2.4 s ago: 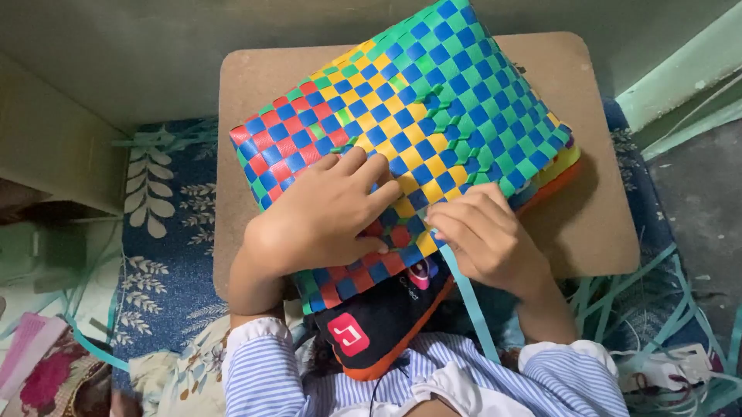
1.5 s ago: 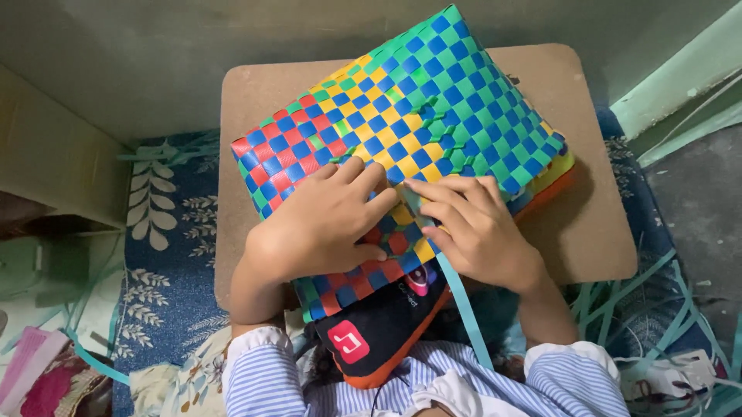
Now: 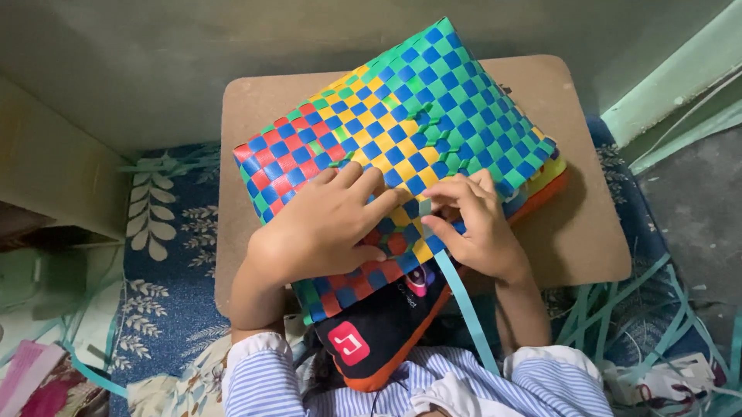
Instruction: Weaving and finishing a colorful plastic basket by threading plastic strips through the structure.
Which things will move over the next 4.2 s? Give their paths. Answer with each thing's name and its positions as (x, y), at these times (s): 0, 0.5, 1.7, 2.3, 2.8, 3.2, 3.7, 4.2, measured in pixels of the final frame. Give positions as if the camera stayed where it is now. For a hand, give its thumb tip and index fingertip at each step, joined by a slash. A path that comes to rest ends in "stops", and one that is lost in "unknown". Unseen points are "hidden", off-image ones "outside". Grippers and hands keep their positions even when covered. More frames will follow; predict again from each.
left hand: (375, 253)/(402, 191) (380, 254)/(398, 194) (381, 260)/(386, 202) (379, 263)/(385, 205) (382, 262)/(383, 207) (380, 260)/(385, 205) (379, 262)/(393, 202) (384, 278)/(395, 199)
right hand: (426, 221)/(425, 193) (424, 239)/(435, 194) (444, 248)/(427, 231) (431, 252)/(425, 241) (447, 244)/(424, 235) (434, 234)/(426, 231) (433, 232)/(425, 231) (427, 222)/(419, 221)

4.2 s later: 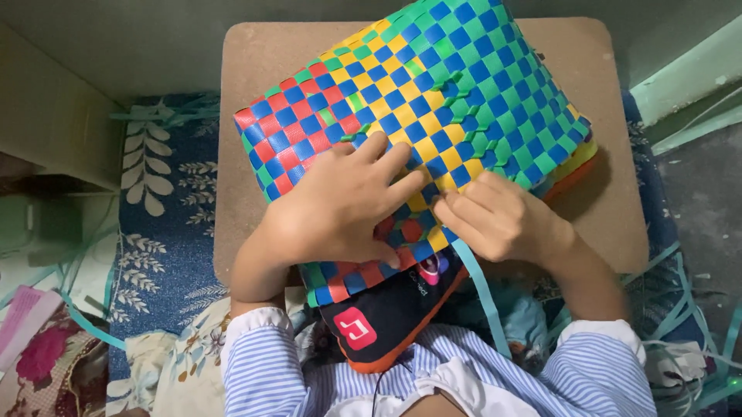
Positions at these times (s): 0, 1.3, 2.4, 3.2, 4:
light blue plastic strip: (482, 290) (488, 301) (493, 301) (491, 297) (481, 294)

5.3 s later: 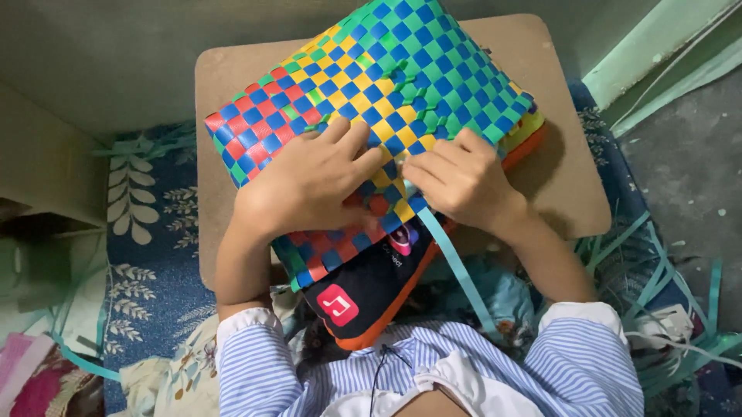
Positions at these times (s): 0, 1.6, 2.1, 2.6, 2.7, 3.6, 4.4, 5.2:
multicolored woven plastic basket: (376, 120) (378, 122) (380, 120) (381, 122) (380, 122) (391, 119) (393, 137) (395, 136)
light blue plastic strip: (457, 262) hidden hidden (489, 76) (479, 89) (530, 181) (332, 83) (62, 103)
black and orange printed cushion: (401, 259) (437, 248) (447, 243) (447, 244) (447, 244) (447, 244) (447, 244) (443, 253)
left hand: (377, 213)/(373, 152) (382, 182)/(388, 185) (390, 174)/(395, 180) (419, 174)/(415, 159) (426, 179)/(419, 148) (439, 172)/(428, 142) (362, 98)/(348, 120) outside

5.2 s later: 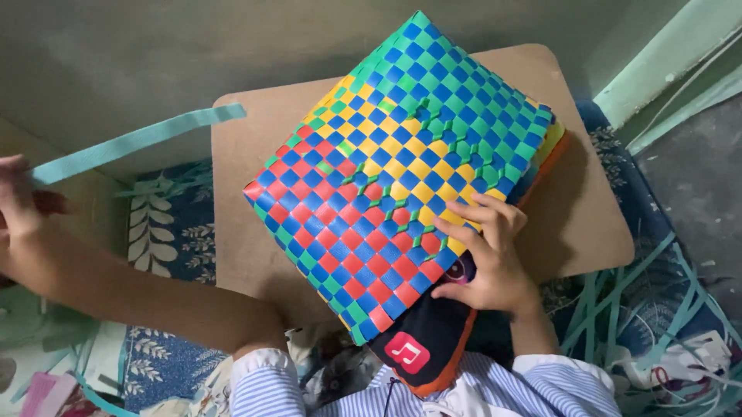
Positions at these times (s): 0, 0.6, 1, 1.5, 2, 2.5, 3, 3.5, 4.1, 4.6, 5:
multicolored woven plastic basket: (400, 174) (392, 127) (396, 127) (383, 126) stops
light blue plastic strip: (87, 159) (135, 229) (339, 116) (447, 149) (470, 177) (441, 189) (408, 261) (419, 279) (404, 307) (384, 299) (386, 185)
black and orange printed cushion: (452, 290) (446, 218) (460, 215) (407, 229) stops
left hand: (6, 181)/(24, 158) (165, 200)/(157, 192) (421, 249)/(401, 245) (458, 264)/(449, 240) (468, 276)/(445, 263) (454, 229)/(453, 228) (405, 163)/(425, 200) (429, 193)/(443, 230) (430, 233)/(438, 264) (419, 224)/(426, 260) (388, 190)/(387, 216)
right hand: (421, 293)/(433, 221) (354, 222)/(372, 184) (386, 223)/(393, 200) (451, 294)/(463, 254) (487, 350)/(463, 331) (420, 340)/(420, 339) (445, 350)/(451, 352) (487, 325)/(483, 311) (406, 239)/(416, 205) (393, 209)/(443, 216) (433, 120)/(453, 142)

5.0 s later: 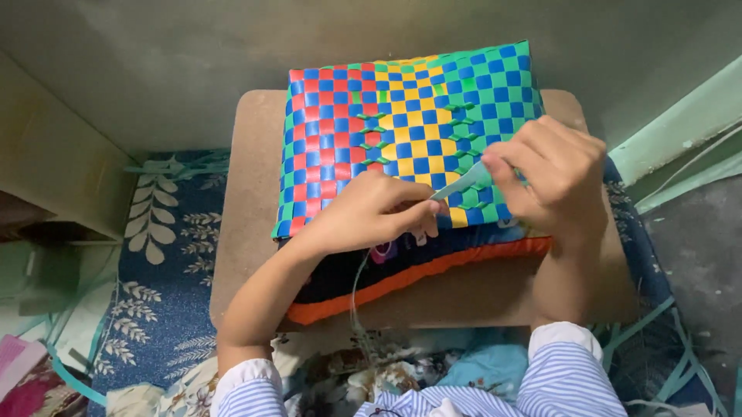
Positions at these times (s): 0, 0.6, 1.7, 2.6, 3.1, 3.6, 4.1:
multicolored woven plastic basket: (415, 141) (415, 141) (434, 134) stops
light blue plastic strip: (431, 199) (410, 243) (480, 356) (422, 282) (463, 320) (381, 317) (537, 344)
left hand: (436, 205)/(427, 229) (439, 204)/(437, 227) (403, 222)/(429, 180) (400, 239)/(407, 136) (401, 245)/(411, 150) (402, 244)/(415, 157) (405, 246)/(419, 155)
right hand: (489, 143)/(505, 168) (484, 224)/(456, 180) (481, 311)/(472, 282) (479, 291)/(452, 252) (456, 301)/(456, 295) (415, 297)/(410, 294) (599, 266)/(669, 252)

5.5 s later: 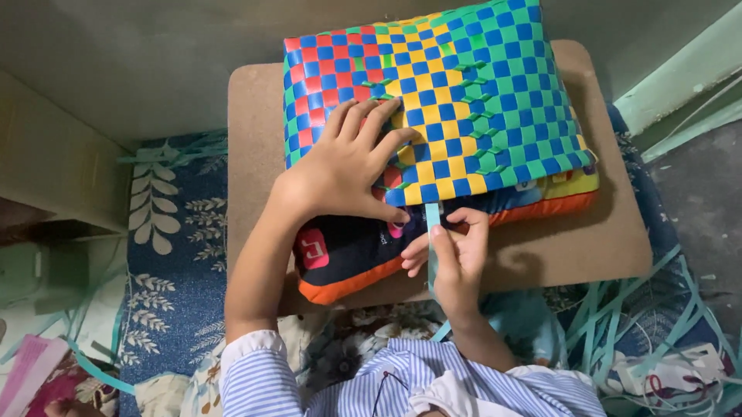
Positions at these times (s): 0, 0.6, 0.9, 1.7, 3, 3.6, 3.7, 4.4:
light blue plastic strip: (432, 276) (434, 270) (429, 274) (438, 278) (437, 258) (430, 252) (428, 250) (436, 256)
right hand: (437, 232)/(449, 219) (441, 226)/(455, 198) (437, 214)/(455, 191) (438, 203)/(459, 186) (428, 183)/(428, 168) (437, 159)/(437, 140) (431, 173)/(446, 138) (431, 165)/(447, 157)

